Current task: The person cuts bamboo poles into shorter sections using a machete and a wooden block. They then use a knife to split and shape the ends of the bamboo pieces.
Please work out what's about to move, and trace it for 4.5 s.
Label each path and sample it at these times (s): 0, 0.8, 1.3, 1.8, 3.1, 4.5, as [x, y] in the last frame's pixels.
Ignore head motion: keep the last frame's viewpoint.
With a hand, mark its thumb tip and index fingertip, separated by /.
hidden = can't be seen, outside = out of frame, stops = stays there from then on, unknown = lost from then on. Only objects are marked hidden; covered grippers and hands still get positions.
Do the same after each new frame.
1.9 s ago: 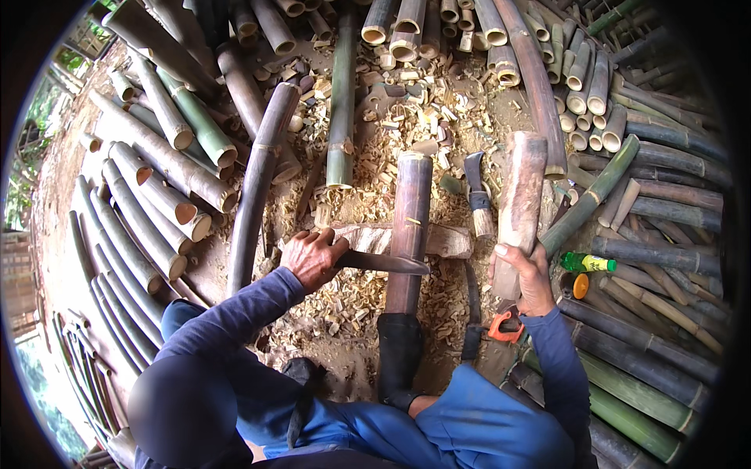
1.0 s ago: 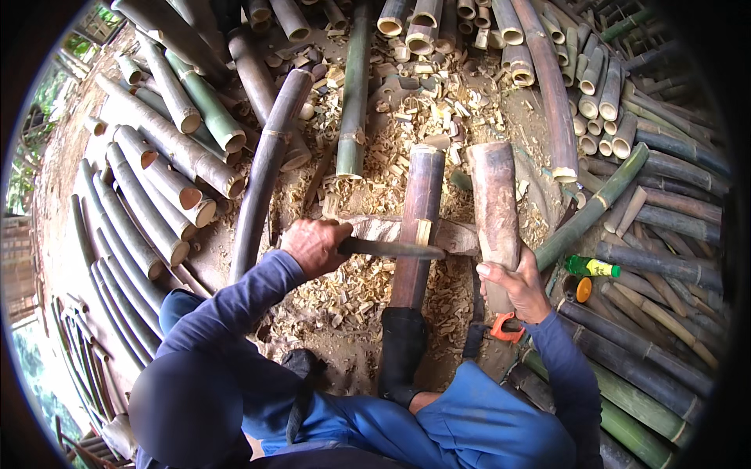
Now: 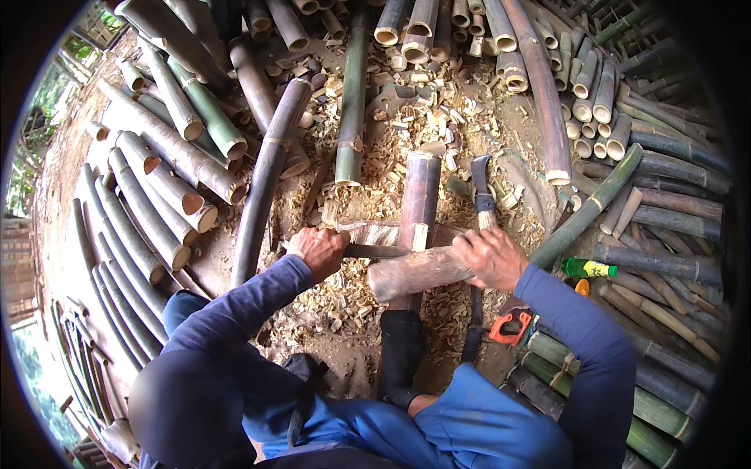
machete with dark straight blade: [368, 251] [379, 248] [370, 246] [369, 190] [353, 238] [351, 247]
wooden block mallet: [425, 271] [429, 303] [414, 328] [507, 196] [440, 216] [418, 271]
left hand: [333, 246]/[332, 246] [337, 243]/[336, 240] [337, 242]/[336, 237] [362, 208]/[346, 202] [352, 250]/[321, 235] [326, 242]/[325, 239]
right hand: [463, 280]/[452, 250] [462, 281]/[450, 259] [458, 283]/[449, 260] [491, 261]/[497, 220] [448, 254]/[463, 211] [451, 287]/[451, 240]

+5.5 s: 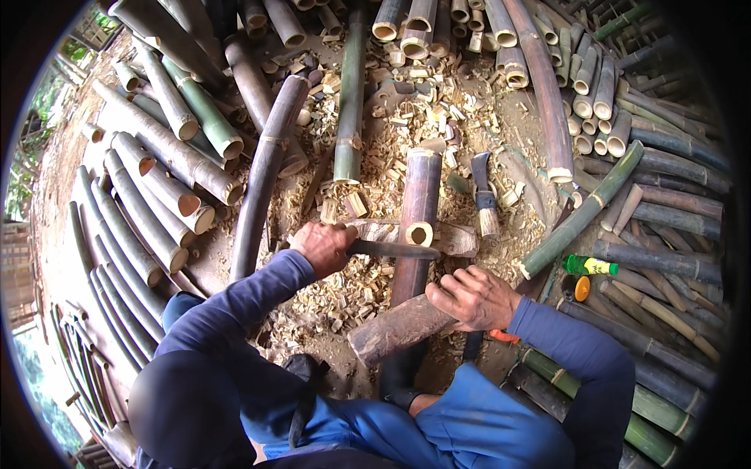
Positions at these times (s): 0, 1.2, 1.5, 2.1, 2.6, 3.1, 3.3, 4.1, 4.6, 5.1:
machete with dark straight blade: [378, 249] [391, 221] [376, 228] [368, 217] [368, 217] [339, 242] [359, 241] [370, 225] [361, 192] [377, 168]
wooden block mallet: [405, 325] [487, 246] [493, 251] [447, 226] [426, 220] [405, 258] [414, 261] [387, 319] [452, 292] [448, 344]
left hand: [341, 241]/[339, 240] [378, 230]/[353, 224] [371, 241]/[343, 234] [355, 223]/[325, 215] [354, 222]/[324, 213] [325, 240]/[325, 233] [325, 239]/[326, 232] [342, 231]/[334, 229] [347, 210]/[339, 211] [419, 329]/[420, 315]
right hand: [450, 320]/[431, 288] [486, 284]/[515, 245] [490, 285]/[520, 248] [451, 274]/[476, 221] [436, 257]/[455, 206] [445, 279]/[434, 230] [455, 273]/[432, 235] [436, 320]/[418, 283] [480, 311]/[485, 271] [462, 349]/[476, 338]

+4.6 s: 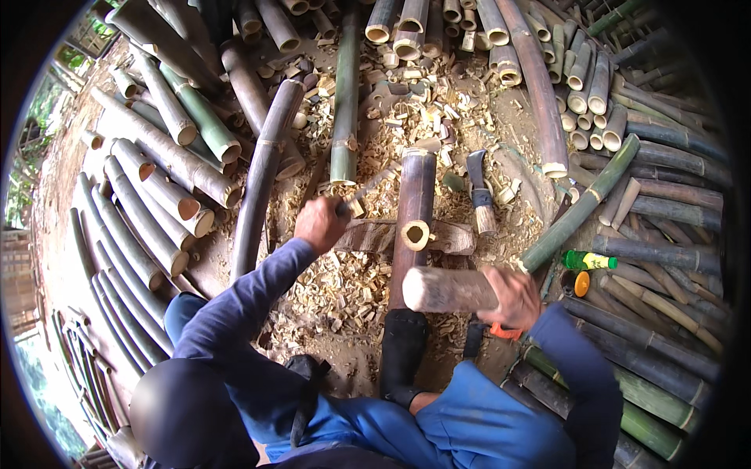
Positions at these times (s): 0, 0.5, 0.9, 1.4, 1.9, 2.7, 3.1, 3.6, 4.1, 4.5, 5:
machete with dark straight blade: [361, 193] [379, 170] stops
wooden block mallet: [452, 290] [449, 343] stops
curved carving knife with wrapped handle: [481, 193] [481, 193] [483, 187] [489, 249] [449, 246] [426, 252] [393, 296] [416, 291] [397, 284] [407, 292] [381, 256]
left hand: [349, 211]/[341, 212] [420, 327]/[421, 314] [350, 233]/[329, 231] [378, 211]/[365, 184] [467, 293]/[499, 255] [461, 294]/[485, 239] [373, 335]/[357, 299] [411, 334]/[396, 311] [370, 321]/[362, 305] [407, 340]/[385, 319] [349, 281]/[342, 272]
right hand: [480, 310]/[485, 269] [464, 348]/[478, 337] [476, 186]/[494, 175] [478, 240]/[467, 233] [466, 261]/[461, 250] [452, 283]/[446, 260] [416, 266]/[395, 278] [418, 270]/[411, 277] [414, 262]/[398, 270] [408, 267]/[403, 278] [406, 244]/[391, 247]

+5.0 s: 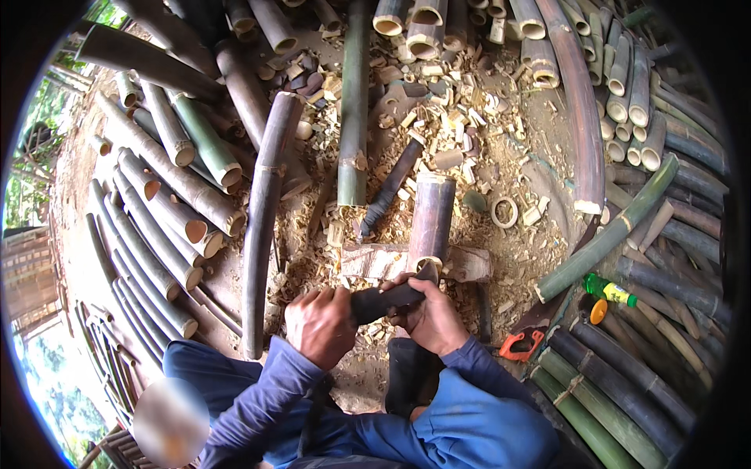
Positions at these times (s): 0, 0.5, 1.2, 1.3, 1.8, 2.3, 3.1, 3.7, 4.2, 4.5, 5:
curved carving knife with wrapped handle: [385, 300] [424, 288] [386, 284] [376, 300] [403, 319] [385, 282] [452, 290] [442, 272] [518, 206] [451, 288] [440, 287]
left hand: [353, 317]/[346, 308] [380, 292]/[372, 291] [346, 284]/[338, 274] [335, 307]/[327, 297] [397, 358]/[382, 343] [353, 281]/[345, 281] [469, 345]/[517, 323] [478, 300]/[513, 252] [479, 258]/[457, 195] [491, 308]/[512, 233] [494, 302]/[491, 244]
right hand: [414, 281]/[398, 283] [421, 274]/[413, 270] [409, 281]/[393, 280] [408, 289]/[393, 293] [412, 291]/[408, 302] [409, 270]/[395, 268] [448, 301]/[451, 288] [469, 269]/[470, 252] [462, 242]/[453, 225] [492, 293]/[482, 273] [480, 288]/[469, 265]

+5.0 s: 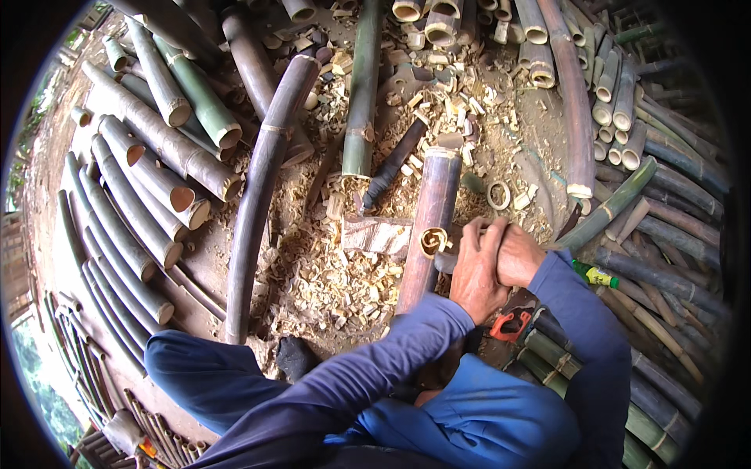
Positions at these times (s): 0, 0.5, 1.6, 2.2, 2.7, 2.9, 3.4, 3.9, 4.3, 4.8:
curved carving knife with wrapped handle: [447, 263] [434, 340] [425, 296] [423, 301] [386, 271] [419, 251] [460, 268] [455, 248] stops
left hand: [504, 276]/[506, 219] [454, 318]/[493, 257] [402, 337]/[389, 315] [414, 342]/[395, 323] [360, 299]/[348, 286] [394, 242]/[386, 247] [481, 322]/[520, 297] [492, 282]/[524, 245] [489, 279]/[539, 243] [486, 297]/[521, 260]
right hand: [483, 267]/[471, 244] [441, 286]/[435, 270] [435, 271]/[419, 283] [433, 275]/[423, 288] [410, 254]/[394, 257] [436, 242]/[417, 238] [441, 284]/[449, 262] [469, 251]/[475, 230] [488, 250]/[491, 239] [491, 251]/[484, 241]

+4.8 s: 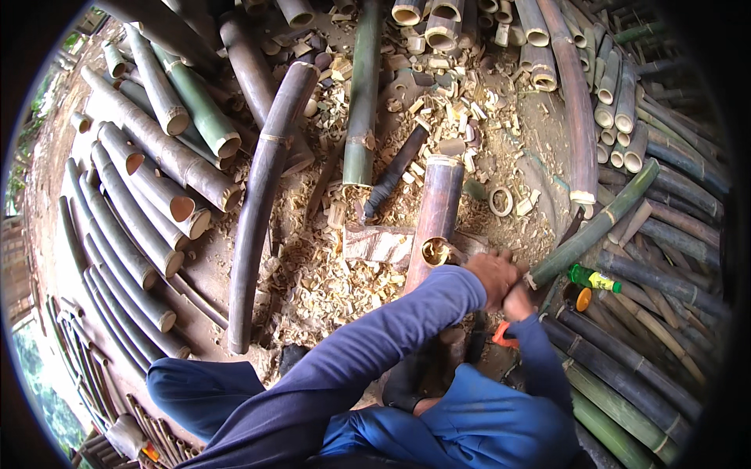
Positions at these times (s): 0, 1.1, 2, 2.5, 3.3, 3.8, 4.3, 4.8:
curved carving knife with wrapped handle: [456, 256] [458, 294] [469, 327] [397, 293] [427, 315] [432, 256] [403, 258] [461, 274]
left hand: [486, 303]/[521, 266] [469, 329]/[509, 286] [470, 327]/[500, 288] [364, 303]/[359, 285] [431, 353]/[413, 331] [406, 247]/[400, 249] [378, 261]/[369, 263] [474, 340]/[508, 321]
right hand: [490, 258]/[483, 247] [459, 324]/[450, 298] [443, 311]/[442, 282] [420, 277]/[399, 280] [429, 290]/[428, 300] [436, 246]/[422, 245] [426, 246]/[409, 248] [451, 291]/[445, 288]

